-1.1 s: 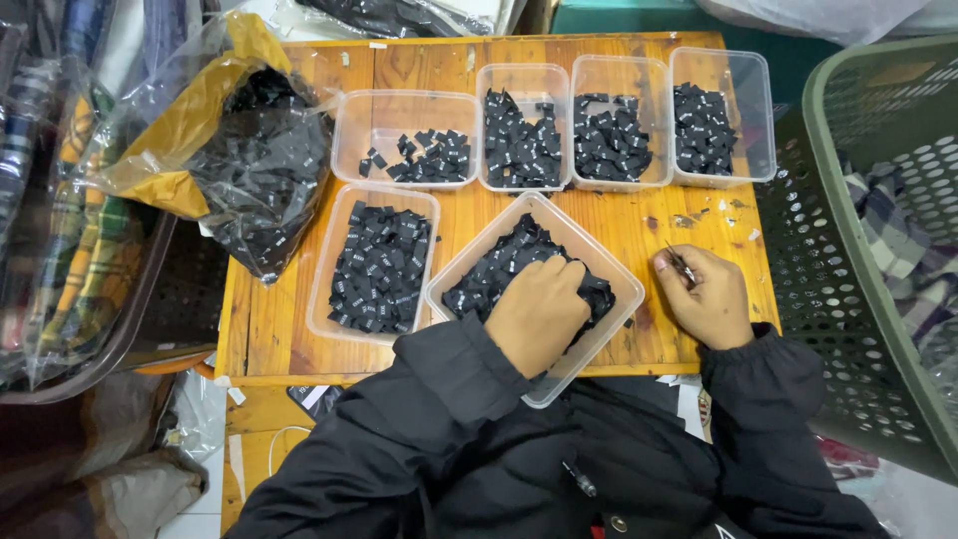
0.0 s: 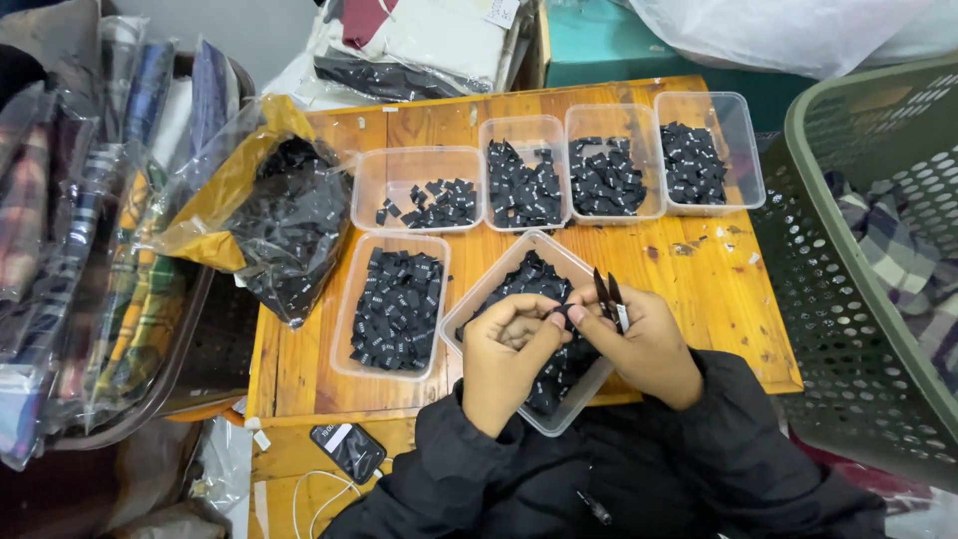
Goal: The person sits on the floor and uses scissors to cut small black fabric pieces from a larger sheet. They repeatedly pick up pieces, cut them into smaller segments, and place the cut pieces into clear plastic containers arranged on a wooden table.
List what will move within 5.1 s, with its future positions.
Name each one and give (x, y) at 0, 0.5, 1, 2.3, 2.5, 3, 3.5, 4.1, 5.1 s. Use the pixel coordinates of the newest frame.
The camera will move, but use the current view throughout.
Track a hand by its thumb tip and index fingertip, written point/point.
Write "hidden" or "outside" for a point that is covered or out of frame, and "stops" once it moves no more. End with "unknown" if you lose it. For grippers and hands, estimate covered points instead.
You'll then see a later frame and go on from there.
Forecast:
black-bladed thread snips: (612, 302) (578, 316) (569, 323) (584, 312) (606, 291) (618, 285) (606, 304) (576, 327) (569, 323)
small black fabric label: (563, 308) (542, 287) (545, 292) (544, 292) (550, 300) (551, 303) (552, 305) (543, 302) (542, 309)
left hand: (562, 316)/(560, 303) (533, 289)/(532, 282) (549, 291)/(546, 285) (539, 295)/(544, 290) (545, 300)/(551, 293) (532, 300)/(542, 302) (541, 299)/(549, 297) (543, 306)/(541, 299) (542, 312)/(540, 307)
right hand: (573, 310)/(570, 306) (578, 293)/(543, 319) (569, 296)/(549, 336) (581, 284)/(556, 315) (561, 303)/(560, 287) (577, 289)/(574, 289) (565, 310)/(563, 301) (569, 295)/(558, 340) (559, 295)/(569, 340)

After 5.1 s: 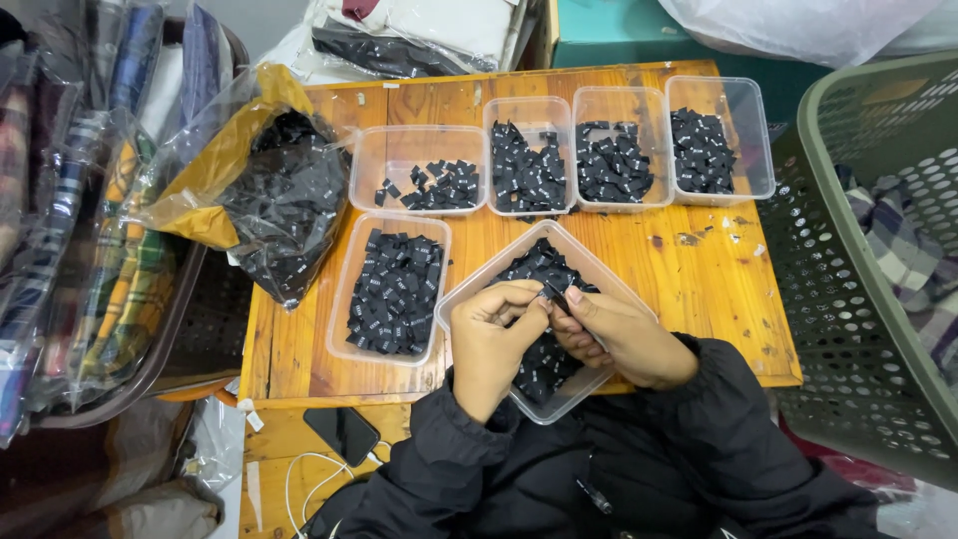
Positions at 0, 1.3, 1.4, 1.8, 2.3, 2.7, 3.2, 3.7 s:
black-bladed thread snips: (573, 311) (603, 280) (604, 278) (601, 277) (598, 280) (656, 247) (571, 236) (573, 242)
small black fabric label: (546, 296) (564, 296) (566, 295) (561, 292) hidden hidden hidden hidden
left hand: (546, 299)/(545, 294) (561, 307)/(565, 298) (562, 305)/(567, 298) (554, 300)/(558, 295) (407, 293)/(411, 291) (441, 304)/(442, 287) (522, 285)/(521, 287) (531, 280)/(529, 279)
right hand: (564, 282)/(573, 328) (572, 288)/(568, 293) (572, 284)/(571, 293) (570, 289)/(570, 292) (570, 301)/(559, 300) (620, 263)/(606, 267) (544, 243)/(536, 244) (550, 252)/(536, 253)

